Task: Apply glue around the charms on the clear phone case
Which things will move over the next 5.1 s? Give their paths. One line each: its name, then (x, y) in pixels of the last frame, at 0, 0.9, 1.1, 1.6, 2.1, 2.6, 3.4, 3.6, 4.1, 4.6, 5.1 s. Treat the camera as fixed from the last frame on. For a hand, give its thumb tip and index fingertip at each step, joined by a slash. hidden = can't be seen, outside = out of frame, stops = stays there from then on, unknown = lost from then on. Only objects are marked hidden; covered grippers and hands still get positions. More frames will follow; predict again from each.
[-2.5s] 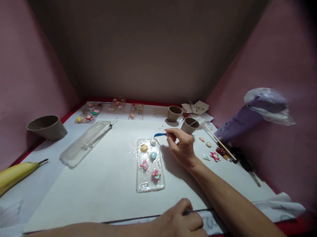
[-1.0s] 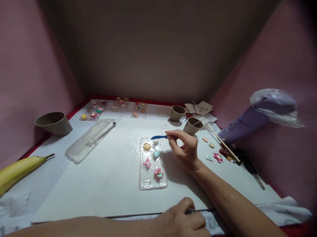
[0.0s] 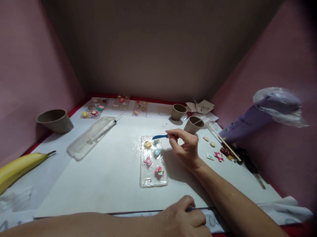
small blue plastic spatula: (163, 136) (163, 136) (163, 135) (164, 134) (164, 134) (174, 125) (174, 125) (174, 124) (174, 125) (161, 136) (161, 136)
left hand: outside (211, 236)/outside (211, 236)/outside outside/(197, 236) outside/(198, 236) (209, 236)/(192, 234) (212, 235)/(195, 234) (211, 236)/(192, 233) (209, 234)/(193, 234) (207, 236)/(198, 236) (208, 235)/(197, 236)
right hand: (172, 136)/(166, 134) (172, 137)/(166, 134) (172, 136)/(166, 133) (172, 136)/(166, 133) (173, 136)/(166, 133) (181, 126)/(176, 123) (181, 126)/(175, 123) (181, 125)/(175, 123) (182, 124)/(179, 122) (170, 136)/(165, 133) (170, 137)/(164, 134)

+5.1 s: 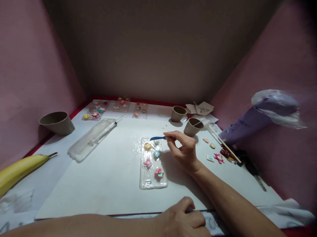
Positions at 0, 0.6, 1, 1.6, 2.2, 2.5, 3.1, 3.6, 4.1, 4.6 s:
left hand: outside outside outside outside outside outside outside (214, 236)/outside outside outside

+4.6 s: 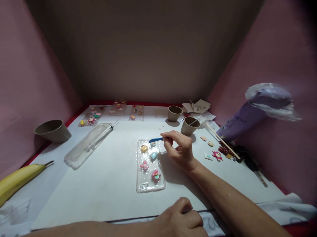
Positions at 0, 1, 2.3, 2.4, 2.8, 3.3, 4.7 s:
right hand: (167, 140)/(161, 137) (166, 139)/(160, 136) (168, 138)/(161, 136) (168, 137)/(162, 135) (168, 136)/(163, 134) (168, 135)/(165, 133) (172, 132)/(170, 130)

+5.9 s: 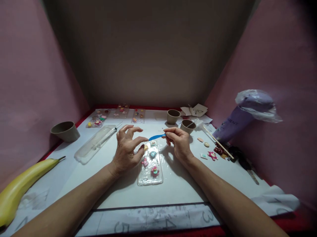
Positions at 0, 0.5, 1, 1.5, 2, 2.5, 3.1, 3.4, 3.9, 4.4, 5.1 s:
left hand: (142, 145)/(148, 143) (141, 141)/(144, 142) (136, 138)/(137, 138) (135, 142)/(137, 143) (134, 144)/(138, 146) (136, 144)/(139, 146) (136, 144)/(140, 146) (136, 144)/(139, 145) (137, 145)/(140, 147) (136, 145)/(140, 147) (136, 143)/(140, 145)

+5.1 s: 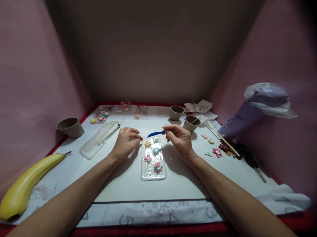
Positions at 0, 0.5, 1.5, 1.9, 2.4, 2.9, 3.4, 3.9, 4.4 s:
small blue plastic spatula: (158, 133) (154, 136) (154, 136) (153, 137) (153, 137) (153, 136) (170, 123) (174, 124) (172, 125)
right hand: (166, 131)/(164, 128) (162, 135)/(158, 133) (162, 137)/(157, 134) (160, 137)/(156, 135) (159, 137)/(155, 136) (161, 137)/(156, 135) (177, 124)/(175, 121) (181, 124)/(177, 120) (179, 125)/(174, 123)

